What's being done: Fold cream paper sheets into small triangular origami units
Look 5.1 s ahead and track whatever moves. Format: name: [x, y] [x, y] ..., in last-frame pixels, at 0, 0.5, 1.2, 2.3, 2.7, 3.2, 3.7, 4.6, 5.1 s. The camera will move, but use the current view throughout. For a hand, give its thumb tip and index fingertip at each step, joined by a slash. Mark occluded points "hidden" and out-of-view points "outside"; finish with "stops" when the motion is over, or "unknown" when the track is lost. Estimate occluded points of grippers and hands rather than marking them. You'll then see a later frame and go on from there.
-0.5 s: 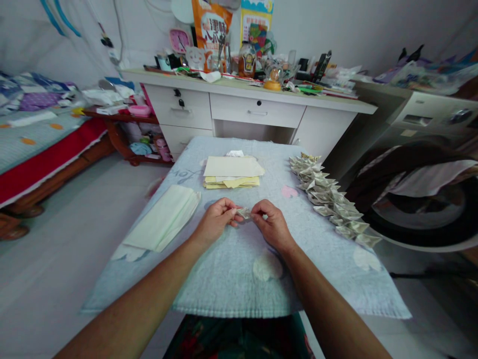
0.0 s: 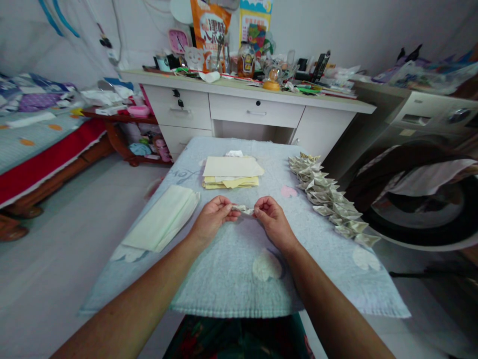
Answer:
left hand: [235, 205]/[230, 206] [240, 208]/[235, 210] [241, 216]/[239, 218] [242, 216]/[239, 223] [241, 214]/[241, 212] [241, 212]/[245, 213] [243, 219]/[241, 215] [245, 217]/[244, 209] [246, 219]/[247, 211]
right hand: [255, 211]/[256, 207] [247, 217]/[248, 216] [245, 219]/[247, 222] [243, 222]/[248, 226] [243, 225]/[246, 222] [249, 215]/[251, 217] [247, 216]/[249, 218] [245, 219]/[249, 216] [245, 220]/[248, 217]

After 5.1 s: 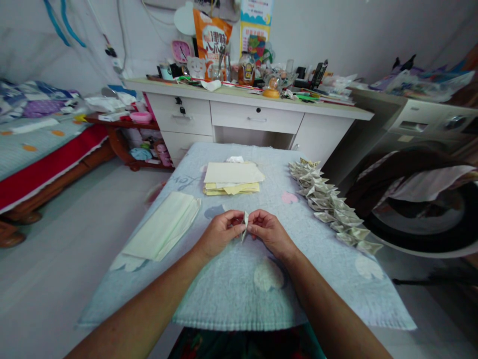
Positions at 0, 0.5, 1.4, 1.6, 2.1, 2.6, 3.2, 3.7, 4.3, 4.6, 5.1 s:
small folded cream origami unit: [245, 225] [247, 222] [247, 222] [246, 220] [246, 225] [245, 226] [246, 226] [245, 223] [244, 221] [245, 221] [308, 189]
left hand: [248, 226]/[248, 218] [247, 225]/[246, 221] [246, 223]/[246, 219] [246, 221]/[246, 219] [245, 225]/[244, 209] [246, 225]/[244, 216] [247, 226]/[244, 221] [241, 218]/[238, 219] [241, 218]/[241, 219] [242, 219]/[241, 216] [242, 223]/[242, 217]
right hand: [246, 227]/[249, 224] [248, 226]/[252, 223] [249, 226]/[251, 224] [249, 226]/[246, 223] [248, 228]/[247, 229] [249, 229]/[246, 228] [248, 234]/[248, 230] [247, 232]/[250, 217] [254, 224]/[251, 224] [256, 224]/[251, 226] [314, 192]/[311, 193]

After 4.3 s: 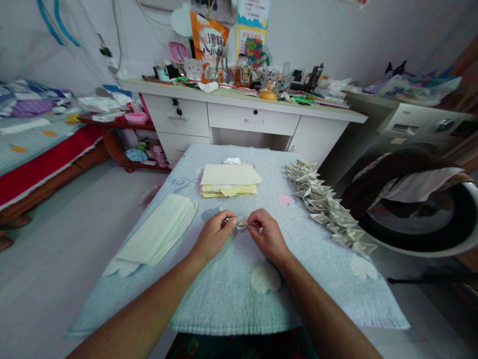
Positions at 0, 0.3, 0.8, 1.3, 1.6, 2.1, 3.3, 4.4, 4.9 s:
small folded cream origami unit: [241, 223] [242, 223] [305, 191] [317, 186] [319, 187] hidden hidden hidden hidden
cream paper sheet with handwriting: [230, 175] [230, 175] [230, 175] [230, 175] [230, 175] [230, 175] [229, 173] [217, 169] [225, 180]
left hand: [238, 221]/[238, 221] [238, 222]/[238, 219] [239, 225]/[238, 219] [238, 225]/[239, 220] [238, 227]/[239, 220] [237, 223]/[237, 219] [221, 208]/[219, 201] [222, 209]/[221, 203] [221, 209]/[201, 190]
right hand: [251, 226]/[248, 227] [253, 226]/[248, 228] [310, 194]/[307, 194] [326, 184]/[321, 184] [335, 181]/[329, 180] [268, 201]/[263, 203] [219, 188]/[219, 191] [228, 160]/[228, 163] [247, 176]/[249, 181]

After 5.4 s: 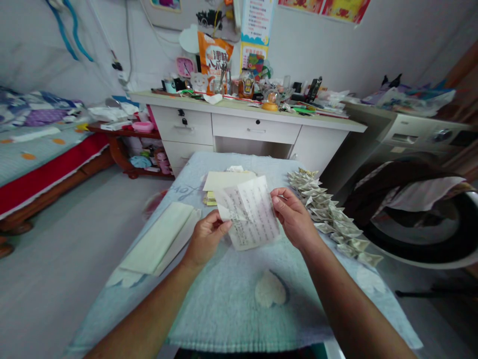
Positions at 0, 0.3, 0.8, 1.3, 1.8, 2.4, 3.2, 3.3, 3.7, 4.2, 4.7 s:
cream paper sheet with handwriting: [249, 212] [246, 224] [247, 230] [250, 228] [251, 223] [249, 224] [248, 223] [248, 224] [248, 223] [245, 228] [240, 223]
left hand: [232, 223]/[233, 218] [231, 222]/[227, 211] [230, 222]/[229, 210] [234, 226]/[237, 225] [243, 244]/[237, 212] [236, 235]/[242, 222] [239, 244]/[248, 240] [238, 243]/[247, 241] [237, 236]/[240, 239] [234, 226]/[235, 225] [229, 225]/[230, 218]
right hand: [272, 199]/[273, 198] [263, 216]/[269, 210] [269, 227]/[262, 222] [264, 235]/[260, 225] [262, 225]/[261, 215] [261, 224]/[268, 207] [272, 225]/[280, 205] [273, 224]/[277, 205] [259, 239]/[253, 224] [252, 244]/[247, 239] [250, 249]/[241, 241]

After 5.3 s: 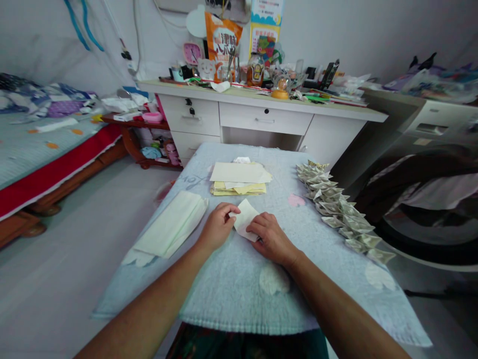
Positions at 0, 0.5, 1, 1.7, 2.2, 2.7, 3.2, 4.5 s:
left hand: [234, 218]/[239, 213] [231, 228]/[242, 227] [245, 242]/[242, 237] [243, 237]/[243, 235] [244, 235]/[243, 235] [244, 235]/[249, 230] [246, 235]/[253, 229] [244, 235]/[238, 197]
right hand: [252, 240]/[246, 235] [253, 237]/[250, 238] [253, 235]/[253, 235] [255, 228]/[260, 231] [254, 228]/[260, 231] [255, 227]/[259, 231] [253, 232]/[259, 217] [263, 226]/[260, 213]

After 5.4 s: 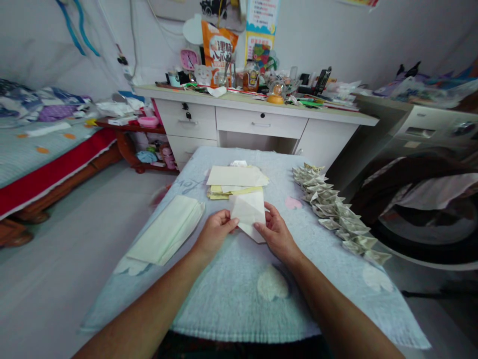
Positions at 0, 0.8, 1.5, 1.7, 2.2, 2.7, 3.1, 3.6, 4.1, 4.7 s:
cream paper sheet with handwriting: [249, 213] [245, 244] [240, 243] stops
left hand: [241, 219]/[239, 220] [238, 232]/[241, 211] [237, 231]/[240, 221] [235, 229]/[241, 223] [235, 229]/[242, 223] [235, 228]/[243, 225] [238, 231]/[244, 227] [237, 232]/[244, 227] [237, 233]/[245, 227] [237, 237]/[233, 229]
right hand: [255, 224]/[259, 204] [254, 229]/[254, 223] [256, 238]/[245, 236] [255, 240]/[245, 239] [254, 240]/[246, 242] [256, 247]/[245, 243] [254, 249]/[243, 243] [274, 258]/[262, 253] [261, 249]/[247, 243] [247, 239]/[245, 243]

